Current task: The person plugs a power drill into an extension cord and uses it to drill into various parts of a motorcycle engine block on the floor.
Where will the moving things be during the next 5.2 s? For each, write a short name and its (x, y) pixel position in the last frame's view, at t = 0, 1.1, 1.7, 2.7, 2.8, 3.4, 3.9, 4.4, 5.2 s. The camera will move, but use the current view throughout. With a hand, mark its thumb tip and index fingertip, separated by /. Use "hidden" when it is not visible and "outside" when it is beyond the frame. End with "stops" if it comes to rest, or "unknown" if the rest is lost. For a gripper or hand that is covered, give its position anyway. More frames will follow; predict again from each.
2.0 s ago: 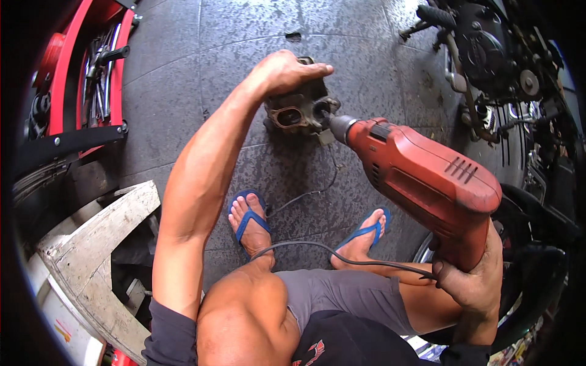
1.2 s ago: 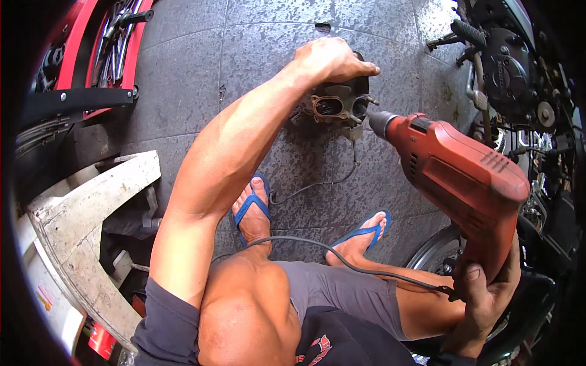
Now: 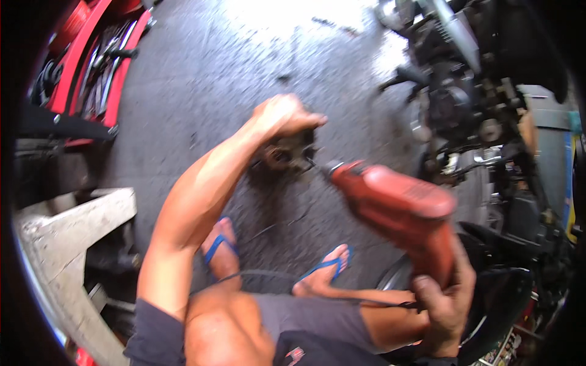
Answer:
red corded power drill: (396, 206) (373, 206) (370, 202) (376, 204) (376, 206) (385, 208) (377, 213) (371, 211) (368, 222)
metal engine block: (286, 149) (280, 150) (272, 151) (272, 142) (272, 143) (279, 153) stops
left hand: (324, 121)/(292, 122) (316, 125)/(281, 122) (307, 121)/(278, 124) (301, 109)/(272, 125) (298, 109)/(272, 126) (284, 109)/(280, 137) (278, 110)/(272, 140) (280, 113)/(271, 142) (261, 115)/(259, 134)
right hand: (414, 283)/(439, 224) (388, 276)/(397, 223) (387, 269)/(397, 218) (398, 276)/(404, 227) (396, 281)/(406, 226) (405, 279)/(409, 227) (394, 283)/(402, 230) (389, 287)/(395, 241) (382, 292)/(391, 258)

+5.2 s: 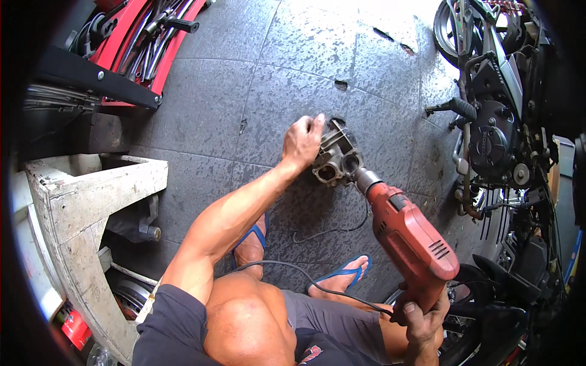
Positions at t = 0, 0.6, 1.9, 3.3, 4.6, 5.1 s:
red corded power drill: (409, 238) (400, 245) (397, 243) (398, 244) (405, 241) (402, 241)
left hand: (327, 117)/(319, 133) (372, 205)/(384, 233) (368, 198)/(389, 219) (370, 197)/(394, 225) (370, 197)/(395, 219) (365, 192)/(392, 217)
right hand: (408, 303)/(420, 275) (397, 310)/(414, 281) (384, 311)/(395, 276) (387, 318)/(396, 296) (402, 315)/(412, 286) (401, 313)/(407, 296)

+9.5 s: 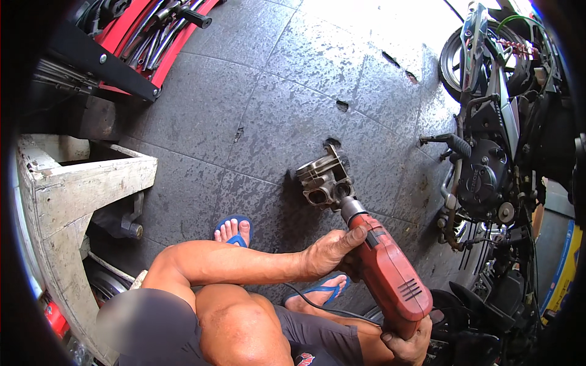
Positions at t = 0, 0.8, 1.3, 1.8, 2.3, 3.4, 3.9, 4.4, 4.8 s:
red corded power drill: (386, 269) (386, 265) (386, 263) (388, 265) (389, 266) (392, 271) (388, 265) (382, 266) (373, 262)
left hand: (358, 222)/(375, 253) (357, 220)/(375, 253) (356, 218)/(375, 252) (356, 222)/(377, 244) (356, 219)/(376, 249) (364, 225)/(379, 258) (359, 219)/(379, 249) (356, 219)/(376, 249) (342, 214)/(366, 225)
right hand: (380, 336)/(388, 316) (383, 333)/(391, 313) (383, 331)/(390, 316) (380, 333)/(388, 317) (381, 332)/(393, 310) (384, 339)/(395, 314) (384, 334)/(393, 315) (377, 335)/(387, 322) (373, 322)/(389, 282)

